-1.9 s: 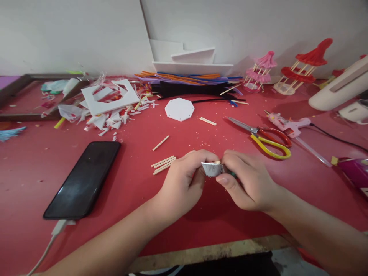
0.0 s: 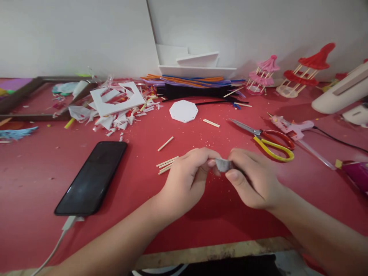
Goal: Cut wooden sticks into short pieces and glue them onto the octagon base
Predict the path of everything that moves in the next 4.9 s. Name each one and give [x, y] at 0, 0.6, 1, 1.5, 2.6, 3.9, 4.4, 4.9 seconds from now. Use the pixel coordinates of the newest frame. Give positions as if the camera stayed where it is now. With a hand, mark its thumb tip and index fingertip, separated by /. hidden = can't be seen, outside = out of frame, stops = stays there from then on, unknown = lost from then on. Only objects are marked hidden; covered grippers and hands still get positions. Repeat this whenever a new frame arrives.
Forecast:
utility knife with green handle: [231, 165] [229, 171] [229, 173] [230, 173] [229, 168] [225, 169] [229, 173] [229, 176]
short wooden stick: [214, 158] [221, 165] [221, 166] [223, 166] [222, 163] hidden [220, 166] [220, 170]
left hand: [208, 162]/[220, 170] [204, 174]/[223, 176] [204, 177]/[222, 178] [208, 176]/[222, 180] [212, 170]/[219, 173] [215, 177]/[218, 185] [208, 171]/[221, 173] [201, 175]/[219, 177]
right hand: [226, 171]/[233, 178] [225, 178]/[235, 184] [226, 180]/[240, 185] [226, 179]/[240, 185] [224, 176]/[240, 181] [229, 167]/[239, 173] [226, 180]/[236, 185] [225, 185]/[235, 186]

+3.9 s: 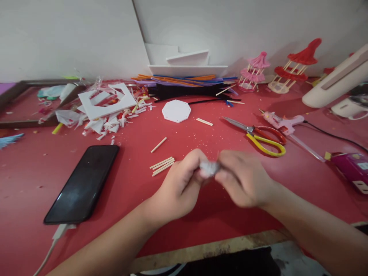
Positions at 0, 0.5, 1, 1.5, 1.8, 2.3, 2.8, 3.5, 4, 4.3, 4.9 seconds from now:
utility knife with green handle: [217, 168] [221, 171] [221, 175] [222, 165] [222, 170] [233, 148] [221, 170] [218, 161] [218, 163] [218, 171] [220, 173]
short wooden stick: hidden [212, 165] [213, 169] [213, 166] [213, 165] [214, 173] [210, 165] [208, 161] [207, 157] [213, 165] [214, 168]
left hand: [207, 176]/[210, 184] [201, 171]/[213, 172] [194, 175]/[211, 176] [204, 167]/[209, 169] [200, 172]/[212, 171] [209, 173]/[213, 179] [199, 173]/[207, 170] [211, 164]/[206, 167] [205, 157]/[205, 165] [208, 164]/[212, 170] [207, 166]/[214, 172]
right hand: [221, 165]/[232, 171] [217, 179]/[228, 183] [217, 184]/[228, 184] [218, 172]/[229, 178] [219, 177]/[230, 179] [227, 154]/[235, 162] [218, 177]/[228, 179] [213, 167]/[224, 172] [214, 170]/[217, 169] [214, 180]/[226, 181] [216, 181]/[227, 183]

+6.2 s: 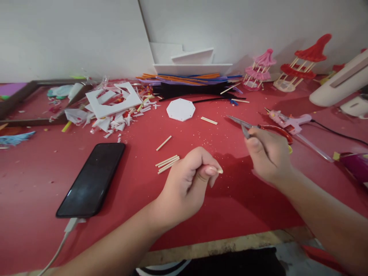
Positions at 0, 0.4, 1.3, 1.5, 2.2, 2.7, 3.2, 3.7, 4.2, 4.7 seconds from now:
utility knife with green handle: [249, 136] [246, 165] [249, 160] [252, 167] [226, 159] [224, 164] [226, 166] [225, 167] [225, 168] [228, 170]
short wooden stick: [219, 171] [215, 156] [210, 150] [223, 157] [220, 157] [218, 158] [217, 158] [219, 160] [219, 161] [218, 166]
left hand: [212, 164]/[215, 176] [214, 158]/[218, 160] [213, 150]/[200, 149] [221, 160]/[210, 154] [212, 160]/[217, 166] [205, 170]/[218, 168] [208, 167]/[219, 166] [202, 170]/[219, 168] [201, 173]/[219, 172] [202, 171]/[219, 172]
right hand: [240, 144]/[249, 158] [222, 164]/[229, 159] [228, 155]/[229, 155] [231, 157]/[227, 156] [221, 167]/[222, 163] [219, 172]/[233, 175] [221, 174]/[235, 176] [220, 174]/[234, 176] [220, 176]/[235, 177] [220, 179]/[238, 179]

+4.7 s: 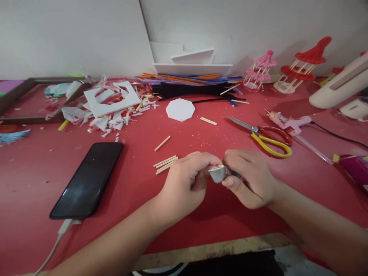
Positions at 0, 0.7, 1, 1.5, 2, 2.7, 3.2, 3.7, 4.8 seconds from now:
utility knife with green handle: [227, 172] [226, 172] [228, 173] [226, 172] [227, 176] [223, 172] [226, 174] [229, 179] [232, 168]
left hand: [200, 173]/[217, 174] [206, 169]/[220, 176] [205, 170]/[220, 178] [203, 172]/[220, 175] [204, 172]/[219, 180] [204, 171]/[219, 174] [205, 173]/[219, 177] [210, 175]/[221, 184] [215, 166]/[222, 172]
right hand: [219, 181]/[237, 181] [222, 181]/[232, 183] [223, 181]/[233, 183] [221, 180]/[236, 183] [221, 185]/[234, 186] [220, 179]/[235, 182] [223, 182]/[237, 183] [226, 188]/[238, 187] [228, 175]/[234, 178]

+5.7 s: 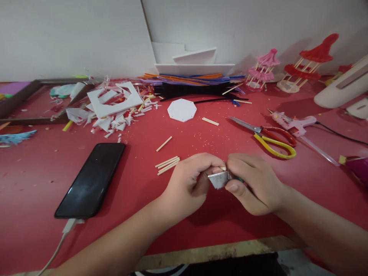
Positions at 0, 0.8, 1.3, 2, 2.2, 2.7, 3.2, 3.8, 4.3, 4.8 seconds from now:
utility knife with green handle: [229, 176] [229, 178] [230, 181] [248, 172] [243, 177] [244, 177] [255, 177] [255, 180] [257, 181] [254, 185]
short wooden stick: [223, 169] [223, 171] [224, 174] [213, 156] [213, 170] [220, 172] [225, 171] [226, 174] [227, 176] [228, 182]
short wooden stick: [164, 143] [164, 143] [164, 143] [164, 143] [164, 143] [167, 141] [209, 157] [223, 177] [224, 177] [225, 182]
left hand: [215, 171]/[225, 176] [209, 177]/[221, 184] [202, 183]/[220, 189] [217, 157]/[222, 168] [221, 158]/[223, 167] [172, 139]/[170, 133] [208, 148]/[212, 148] [228, 174]/[223, 157] [229, 174]/[220, 156] [232, 183]/[223, 158]
right hand: [225, 185]/[239, 185] [226, 188]/[241, 187] [227, 193]/[242, 189] [216, 199]/[222, 155] [215, 189]/[218, 154] [220, 189]/[222, 155] [221, 192]/[224, 153] [222, 192]/[225, 154] [221, 197]/[227, 157] [222, 201]/[226, 163]

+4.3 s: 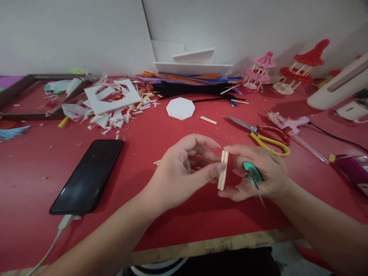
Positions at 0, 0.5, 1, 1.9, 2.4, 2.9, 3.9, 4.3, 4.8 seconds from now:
utility knife with green handle: [252, 175] [250, 179] [250, 180] [250, 179] [248, 179] [246, 174] [221, 154] [221, 158] [213, 169]
short wooden stick: [224, 171] [225, 177] [225, 177] [224, 172] [224, 173] [222, 164] [201, 153] [200, 164] [200, 166]
short wooden stick: [221, 170] [222, 176] [221, 177] [220, 172] [220, 173] [169, 130] [147, 143] stops
left hand: [226, 168]/[217, 152] [228, 177]/[220, 154] [229, 178]/[219, 155] [227, 172]/[214, 151] [228, 175]/[215, 152] [170, 134]/[169, 131] [197, 163]/[202, 158] [190, 174]/[199, 171] [194, 173]/[200, 173]
right hand: [218, 192]/[224, 152] [219, 196]/[223, 159] [219, 197]/[222, 157] [220, 185]/[222, 149] [221, 187]/[223, 153] [218, 179]/[223, 148] [219, 160]/[217, 147] [228, 162]/[223, 163] [222, 176]/[209, 162]

